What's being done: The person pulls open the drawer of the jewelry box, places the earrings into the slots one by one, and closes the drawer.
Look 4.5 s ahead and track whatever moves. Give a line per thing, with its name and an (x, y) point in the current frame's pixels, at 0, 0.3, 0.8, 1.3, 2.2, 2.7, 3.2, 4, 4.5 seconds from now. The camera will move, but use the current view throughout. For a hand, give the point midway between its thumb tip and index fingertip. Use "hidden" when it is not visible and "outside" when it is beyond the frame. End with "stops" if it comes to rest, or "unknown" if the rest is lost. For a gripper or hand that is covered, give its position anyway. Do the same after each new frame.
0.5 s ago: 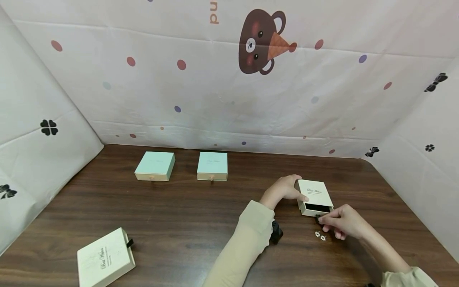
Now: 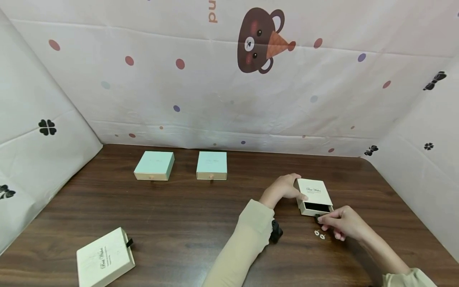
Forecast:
small white earring: (322, 237) (322, 237) (322, 237) (322, 237) (322, 237) (321, 236) (323, 235) (329, 226) (325, 215)
right hand: (322, 226) (322, 226) (322, 228) (323, 231) (324, 233) (322, 238) (325, 239) (333, 229) (331, 219)

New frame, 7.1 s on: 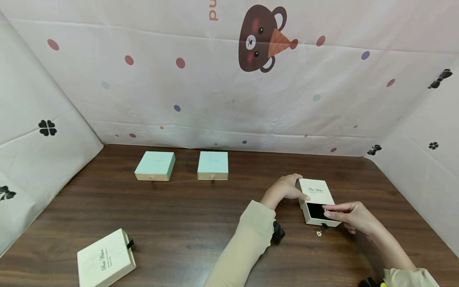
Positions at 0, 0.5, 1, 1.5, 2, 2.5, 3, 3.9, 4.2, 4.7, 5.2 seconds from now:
right hand: (328, 214) (327, 216) (327, 212) (328, 217) (327, 215) (326, 216) (329, 216) (334, 222) (333, 231) (325, 234) (322, 236)

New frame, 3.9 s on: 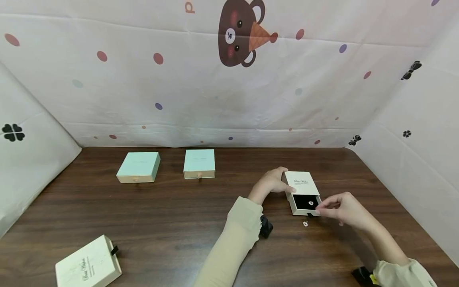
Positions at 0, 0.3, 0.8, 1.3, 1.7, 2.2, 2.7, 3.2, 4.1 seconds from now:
small white earring: (306, 224) (306, 224) (306, 224) (305, 225) (306, 227) (308, 225) (306, 216) (309, 201) (306, 204)
right hand: (319, 213) (318, 221) (311, 225) (308, 228) (309, 229) (312, 228) (313, 220) (312, 201) (306, 204)

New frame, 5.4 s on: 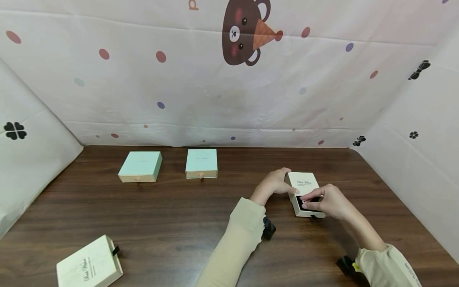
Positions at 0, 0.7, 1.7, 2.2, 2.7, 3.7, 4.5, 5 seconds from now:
right hand: (304, 204) (305, 207) (306, 207) (319, 205) (329, 210) (328, 213) (327, 209) (325, 204)

